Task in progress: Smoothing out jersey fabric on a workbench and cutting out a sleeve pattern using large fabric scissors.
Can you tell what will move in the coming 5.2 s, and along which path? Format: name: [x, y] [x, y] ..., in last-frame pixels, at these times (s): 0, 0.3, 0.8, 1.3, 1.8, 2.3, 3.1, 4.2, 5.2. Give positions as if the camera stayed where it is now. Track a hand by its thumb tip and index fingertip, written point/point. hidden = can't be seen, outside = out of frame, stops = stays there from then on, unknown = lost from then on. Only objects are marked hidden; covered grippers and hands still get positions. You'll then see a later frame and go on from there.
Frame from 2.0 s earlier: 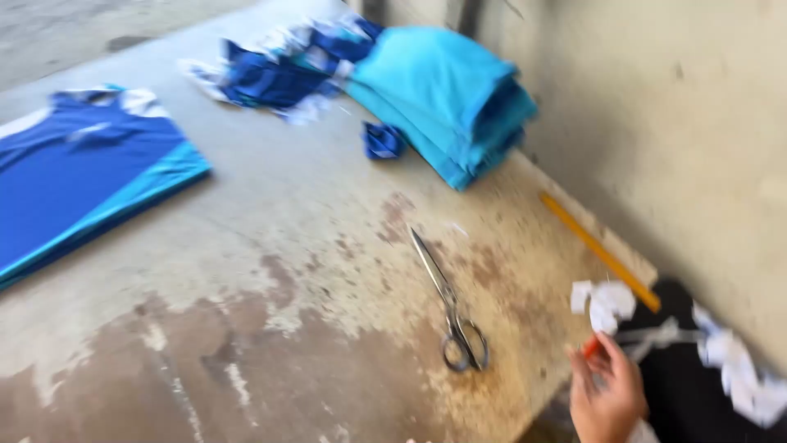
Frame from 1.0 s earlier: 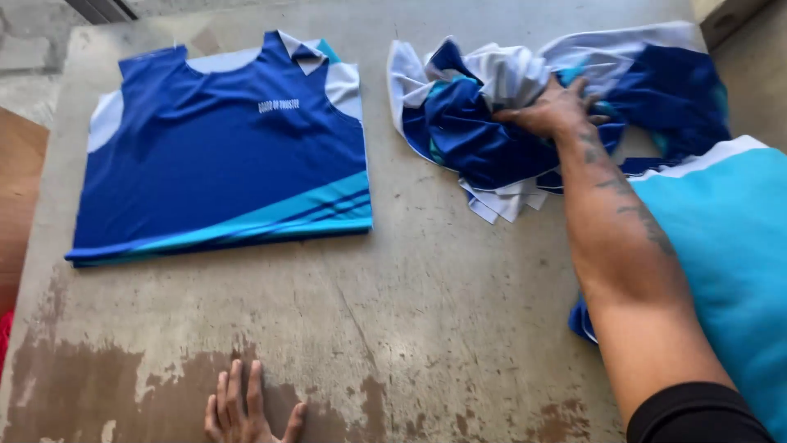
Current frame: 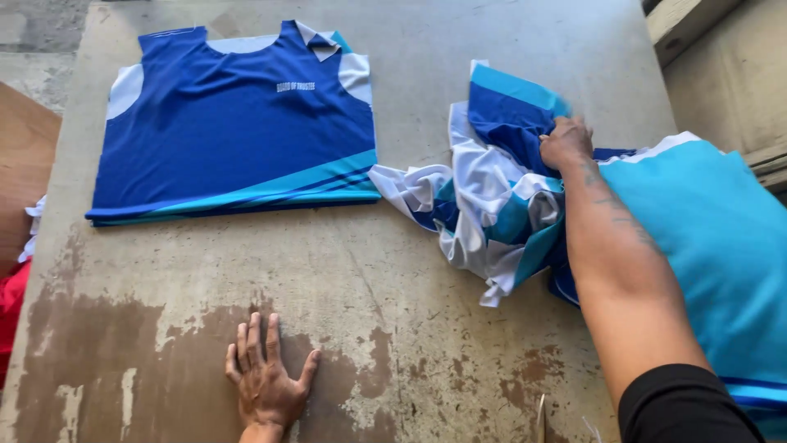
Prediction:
blue sleeve panel with turquoise stripe: [516, 113] [583, 104] outside outside outside [253, 441] outside outside outside
blue sleeve panel with turquoise stripe: hidden hidden hidden hidden hidden hidden hidden [596, 230] outside
left hand: [314, 355]/[271, 315] [314, 354]/[269, 315] outside outside outside outside outside unknown
right hand: [536, 130]/[564, 113] [607, 56]/[617, 68] outside outside outside outside outside [658, 234]/[636, 221] unknown

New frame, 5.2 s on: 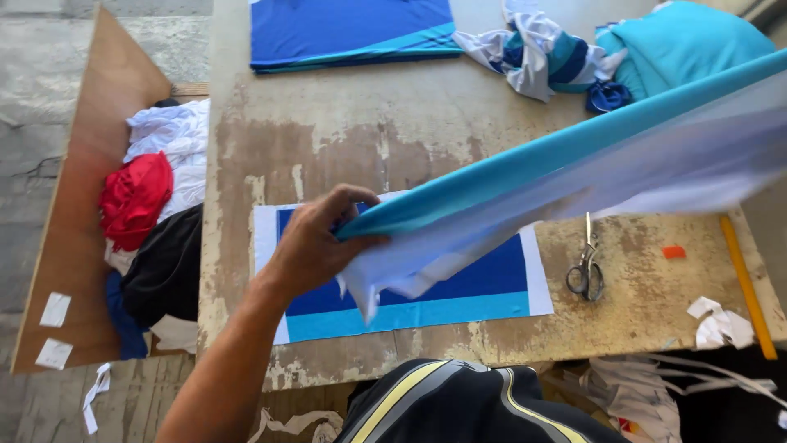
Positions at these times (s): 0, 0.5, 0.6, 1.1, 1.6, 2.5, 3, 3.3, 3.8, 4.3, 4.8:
blue sleeve panel with turquoise stripe: [566, 185] [451, 197] [437, 179] [401, 187] [378, 239] [358, 272] [377, 265] [376, 255] [393, 252] stops
left hand: [384, 248]/[379, 202] [252, 167]/[267, 155] [210, 153]/[232, 140] [172, 209]/[174, 193] [252, 285]/[261, 277] [264, 327]/[235, 310] [276, 332]/[251, 315] [266, 333]/[246, 315] [267, 332]/[247, 317] [266, 331]/[251, 316] [290, 281]/[265, 260]

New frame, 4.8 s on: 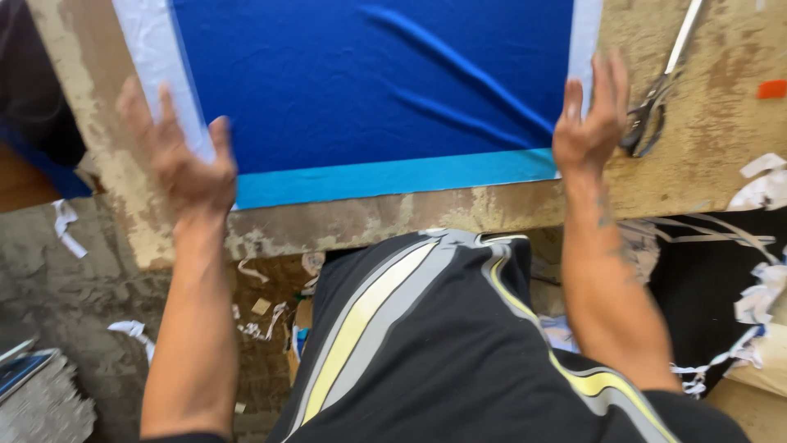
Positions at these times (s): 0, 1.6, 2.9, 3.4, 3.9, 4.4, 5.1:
blue sleeve panel with turquoise stripe: [381, 86] [393, 15] stops
blue sleeve panel with turquoise stripe: hidden hidden [423, 180] outside [427, 75] outside [383, 52]
left hand: [222, 118]/[169, 83] outside [54, 135]/[55, 75] outside outside outside [183, 132]/[142, 109]

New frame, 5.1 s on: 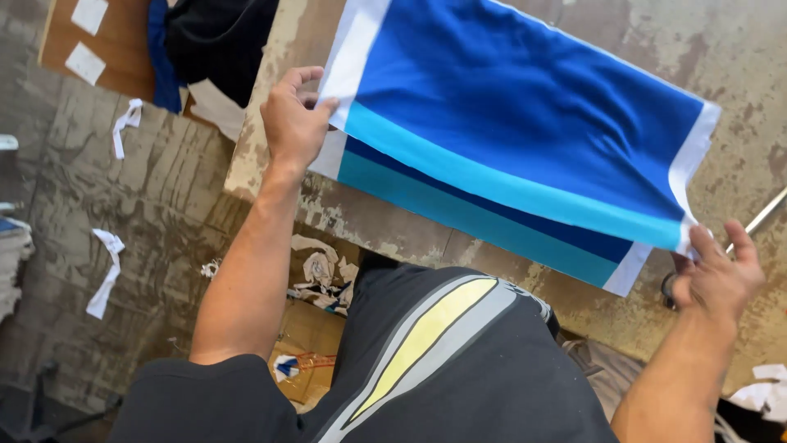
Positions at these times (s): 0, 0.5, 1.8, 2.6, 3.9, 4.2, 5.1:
blue sleeve panel with turquoise stripe: [516, 123] [505, 145] [501, 145] [507, 141] [516, 132] stops
left hand: [339, 102]/[321, 70] [331, 143]/[306, 115] [327, 151]/[312, 124] [328, 144]/[314, 116] [408, 91]/[397, 59] [586, 74]/[585, 11] [421, 176]/[463, 152]
right hand: [695, 227]/[729, 226] [672, 262]/[703, 259] [635, 275]/[662, 277] [641, 269]/[667, 276] outside [777, 61]/[761, 57] outside

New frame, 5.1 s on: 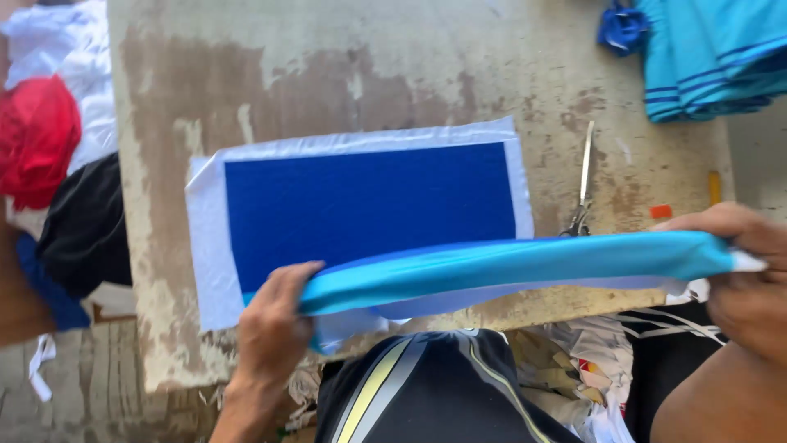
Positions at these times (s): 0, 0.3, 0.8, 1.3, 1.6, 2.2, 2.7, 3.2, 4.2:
blue sleeve panel with turquoise stripe: [366, 207] [366, 207] [366, 207] [365, 166] [368, 160] [379, 201] stops
blue sleeve panel with turquoise stripe: [510, 271] [447, 297] [394, 241] [387, 238] [378, 232] [382, 216] [393, 82] [379, 64] [372, 218]
left hand: [300, 300]/[319, 266] [241, 304]/[249, 303] [236, 200]/[256, 191] [239, 206]/[254, 184] [240, 199]/[258, 181] [259, 184]/[243, 191] [195, 59]/[209, 47] [173, 65]/[178, 35] [230, 292]/[217, 274]
right hand: [712, 279]/[657, 243] [651, 265]/[611, 246] [537, 198]/[532, 203] [516, 200]/[509, 196] [507, 174]/[497, 164] [513, 136]/[518, 140] [575, 51]/[566, 48] [582, 84]/[576, 69] [536, 238]/[547, 231]

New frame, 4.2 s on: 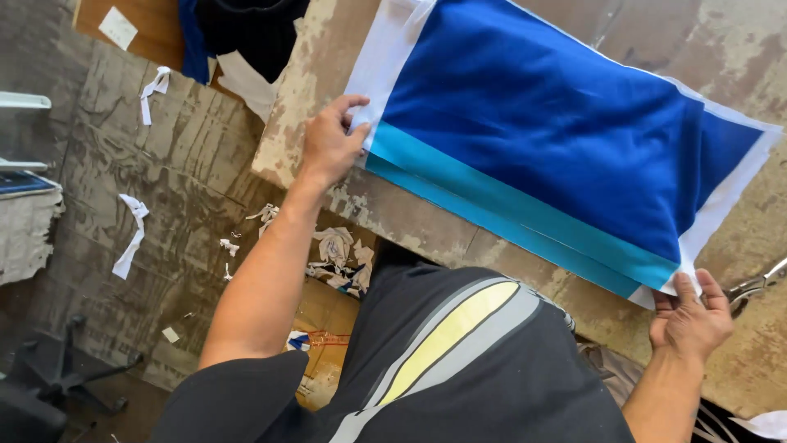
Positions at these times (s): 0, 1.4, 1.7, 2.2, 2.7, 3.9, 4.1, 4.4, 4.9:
blue sleeve panel with turquoise stripe: [541, 141] [527, 146] [544, 151] [551, 152] [556, 152] [566, 146] [557, 156] [527, 173] [526, 172]
left hand: [369, 124]/[368, 99] [358, 130]/[350, 108] [420, 76]/[427, 56] outside [447, 34]/[446, 29] outside [391, 21]/[388, 17] [355, 140]/[346, 140] [356, 143]/[351, 144]
right hand: [680, 272]/[699, 273] [654, 297]/[682, 304] [696, 227]/[725, 228] [680, 174]/[708, 174] [726, 187]/[725, 187] [753, 160]/[762, 159] [710, 247]/[689, 275] [642, 291]/[652, 301] [647, 291]/[652, 305]

